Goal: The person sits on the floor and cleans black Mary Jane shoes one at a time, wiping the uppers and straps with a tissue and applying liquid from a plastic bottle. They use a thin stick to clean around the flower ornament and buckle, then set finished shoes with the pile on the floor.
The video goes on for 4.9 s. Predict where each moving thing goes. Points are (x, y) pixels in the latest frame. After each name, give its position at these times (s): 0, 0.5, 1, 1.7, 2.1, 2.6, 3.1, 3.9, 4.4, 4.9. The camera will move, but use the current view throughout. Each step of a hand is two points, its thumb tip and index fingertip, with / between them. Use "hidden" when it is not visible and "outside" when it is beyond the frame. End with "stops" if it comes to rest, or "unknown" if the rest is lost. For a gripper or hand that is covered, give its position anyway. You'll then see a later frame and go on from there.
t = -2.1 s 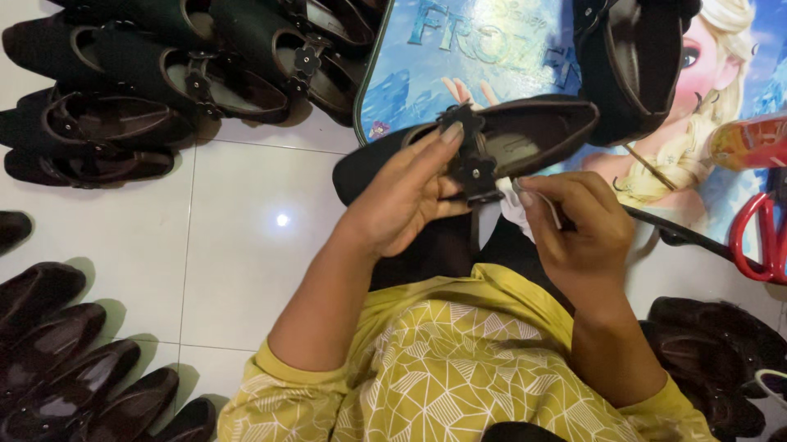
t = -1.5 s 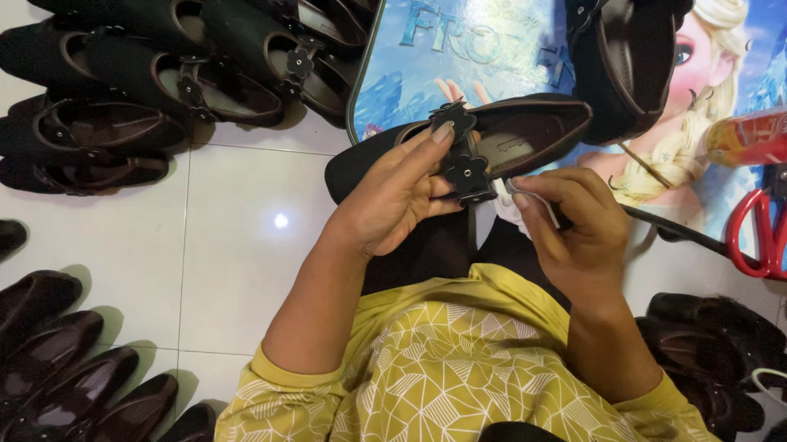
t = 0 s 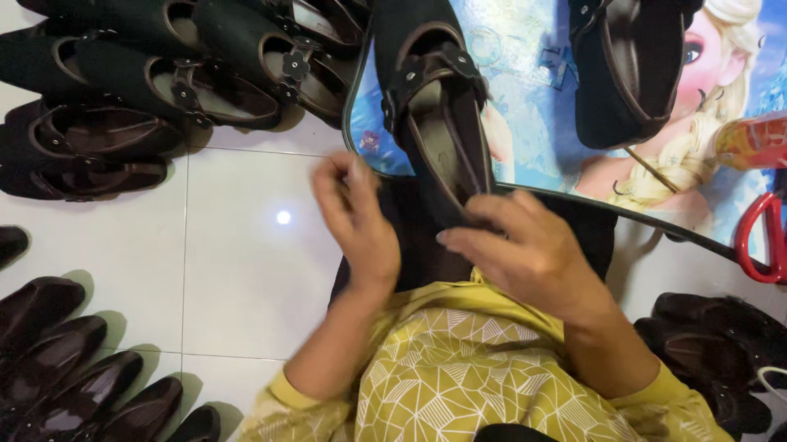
black Mary Jane shoe: (437, 98) (502, 161) (547, 169) (538, 195) (543, 193) (488, 223) (439, 221) (447, 278) (444, 234) (415, 167)
white tissue: hidden (515, 369) (529, 317) (542, 265) (502, 279) (481, 338) (562, 288) (599, 277) (609, 264) (527, 292)
left hand: (362, 161)/(361, 153) (413, 217)/(459, 200) (409, 231)/(473, 223) (458, 262)/(478, 215) (472, 283)/(470, 214) (420, 272)/(458, 244) (409, 252)/(452, 273) (405, 265)/(441, 286) (369, 235)/(409, 230) (355, 191)/(448, 184)
right hand: (466, 248)/(449, 238) (534, 338)/(525, 329) (483, 284)/(484, 276) (556, 260)/(556, 249) (506, 283)/(515, 269) (500, 350)/(494, 338) (560, 271)/(569, 260) (579, 276)/(597, 269) (651, 228)/(652, 232) (507, 287)/(518, 276)

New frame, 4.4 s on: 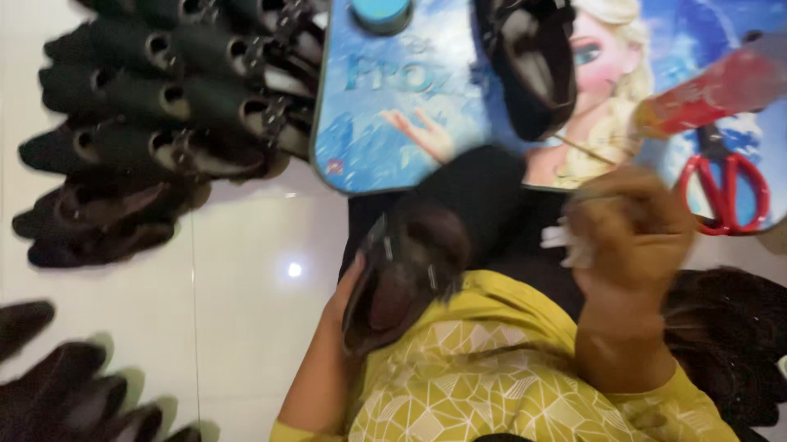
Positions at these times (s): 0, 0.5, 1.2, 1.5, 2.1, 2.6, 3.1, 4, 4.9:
black Mary Jane shoe: (428, 246) (381, 184) (398, 180) (402, 180) (383, 169) (469, 242) (574, 328) outside hidden
white tissue: (563, 239) (495, 278) (477, 266) (468, 273) (521, 286) (557, 311) (590, 374) hidden (588, 402)
left hand: (357, 256)/(397, 248) (332, 214)/(412, 194) (354, 212)/(424, 183) (358, 213)/(425, 184) (360, 230)/(394, 192) (439, 294)/(434, 261) (522, 322)/(525, 317) (545, 218)/(543, 203) (426, 245)/(436, 233)
right hand: (590, 200)/(593, 204) (479, 277)/(483, 263) (451, 255)/(459, 245) (448, 270)/(454, 258) (483, 276)/(489, 263) (515, 327)/(576, 244) (580, 368)/(645, 350) outside (579, 382)/(568, 354)

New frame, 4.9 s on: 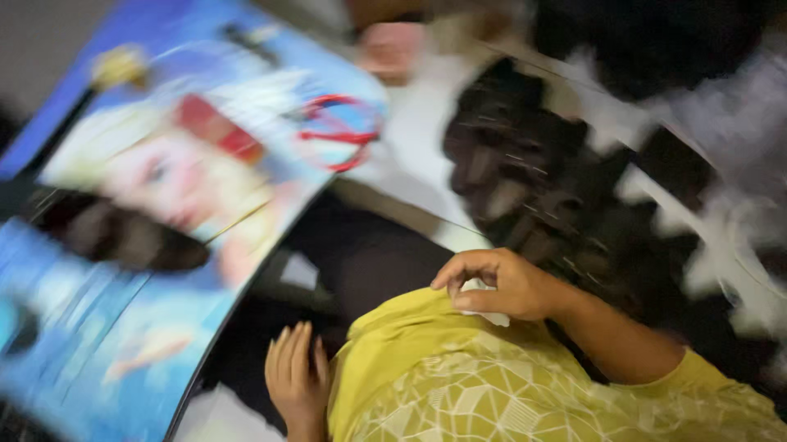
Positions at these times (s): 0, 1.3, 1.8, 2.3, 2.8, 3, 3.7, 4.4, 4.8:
black Mary Jane shoe: (111, 231) (111, 231) (111, 231) (111, 231) (111, 231) (111, 231) (111, 231) (111, 231) (145, 273)
white tissue: (484, 303) (283, 303) (303, 248) (273, 236) (282, 224) (295, 227) (314, 248) (330, 139) (211, 60)
left hand: (310, 339)/(301, 328) (277, 361)/(237, 361) (269, 264)/(276, 266) (255, 233)/(257, 236) (290, 255)/(252, 220) (290, 254)/(275, 233) (287, 250)/(273, 224) (301, 269)/(230, 232) (196, 328)/(147, 317)
right hand: (464, 303)/(444, 290) (260, 282)/(233, 276) (327, 263)/(297, 234) (313, 275)/(283, 219) (323, 231)/(309, 214) (329, 224)/(320, 210) (341, 240)/(324, 228) (313, 111)/(301, 97) (211, 63)/(185, 41)

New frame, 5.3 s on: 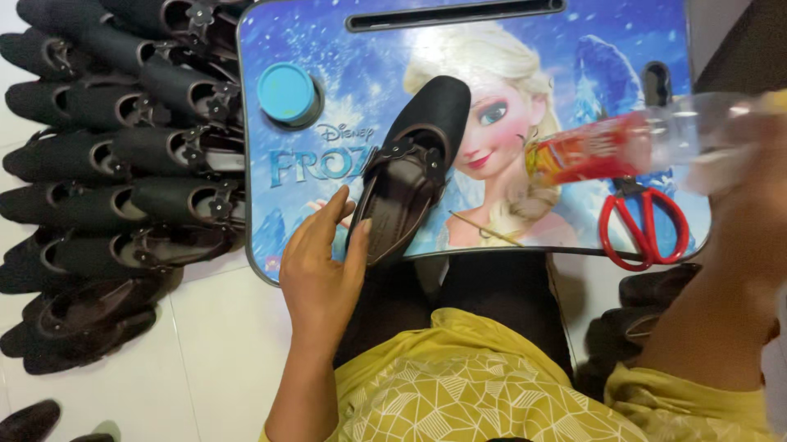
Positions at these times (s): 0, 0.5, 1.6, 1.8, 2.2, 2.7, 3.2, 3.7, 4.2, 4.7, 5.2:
black Mary Jane shoe: (409, 172) (412, 171) (449, 176) (450, 180) (444, 179) stops
white tissue: (719, 169) (696, 221) (526, 190) (452, 200) (467, 177) (525, 208) (559, 210) stops
plastic bottle with yellow cap: (646, 141) (683, 178) (598, 115) stops
thin wooden stick: (484, 228) (484, 228) (484, 228) (484, 228) (484, 228) (484, 228) (486, 206) (481, 187) (453, 183) (461, 191) (454, 189)
left hand: (364, 224)/(343, 191) (374, 179)/(354, 141) (416, 203)/(427, 220) (427, 205)/(434, 226) (420, 198)/(441, 204) (390, 178)/(421, 192) (393, 173)/(425, 191) (398, 174)/(429, 195) stops
right hand: (714, 135)/(753, 112) (748, 165)/(735, 148) (548, 196)/(548, 180) (474, 216)/(470, 201) (484, 192)/(484, 171) (513, 243)/(512, 218) (507, 228)/(516, 210) (512, 213)/(506, 193) (486, 202)/(480, 190) (489, 206)/(480, 189) (484, 211)/(482, 206)

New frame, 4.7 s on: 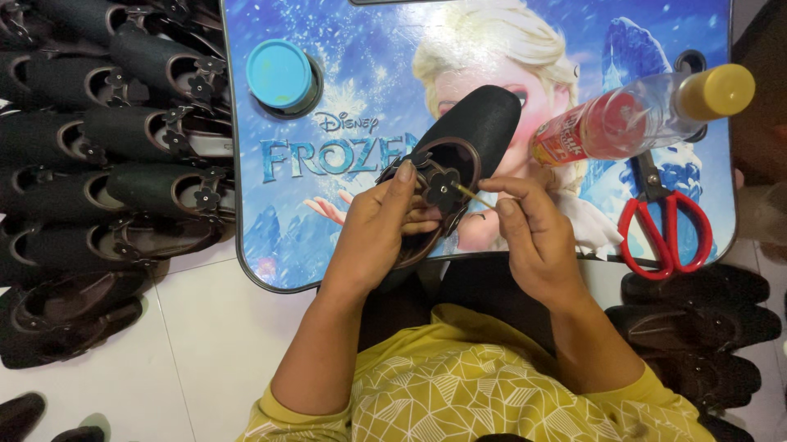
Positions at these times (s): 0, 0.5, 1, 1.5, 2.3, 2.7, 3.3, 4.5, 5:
thin wooden stick: (480, 199) (472, 196) (474, 190) (504, 202) (475, 203) (475, 211) (477, 224) hidden (473, 236)
right hand: (500, 205)/(490, 186) (493, 210)/(492, 204) (492, 221)/(488, 208) (526, 224)/(509, 223) (496, 223)/(492, 208) (490, 235)/(497, 223) (510, 238)/(490, 247) (523, 270)/(512, 283) (497, 245)/(494, 238)

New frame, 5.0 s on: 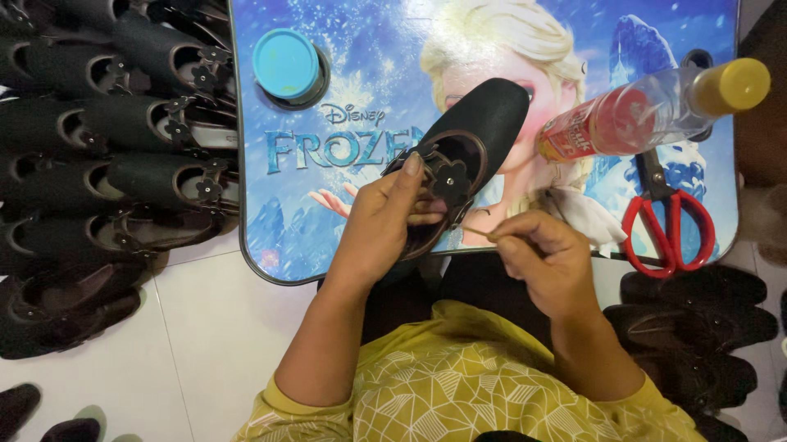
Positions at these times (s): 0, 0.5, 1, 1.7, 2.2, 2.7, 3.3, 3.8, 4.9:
black Mary Jane shoe: (457, 165) (400, 165) (322, 204) (304, 252) (306, 267) (337, 216) (353, 214) (418, 242) (427, 226)
white tissue: (583, 217) (583, 217) (568, 213) (529, 244) (408, 241) (462, 237) (406, 240) (404, 281) (399, 301)
thin wooden stick: (477, 231) (484, 201) (481, 211) stops
left hand: (410, 162)/(441, 183) (369, 205)/(381, 205) (318, 195)/(284, 196) (410, 226)/(376, 174) (415, 260)/(377, 207) (442, 195)/(413, 128) (320, 293)/(250, 250) (355, 302)/(423, 279) (364, 289)/(429, 276)
right hand: (500, 242)/(497, 234) (510, 211)/(515, 196) (559, 214)/(567, 198) (517, 239)/(522, 223) (417, 232)/(417, 219) (472, 229)/(468, 222) (438, 217)/(438, 194) (414, 338)/(403, 284) (427, 312)/(422, 299)

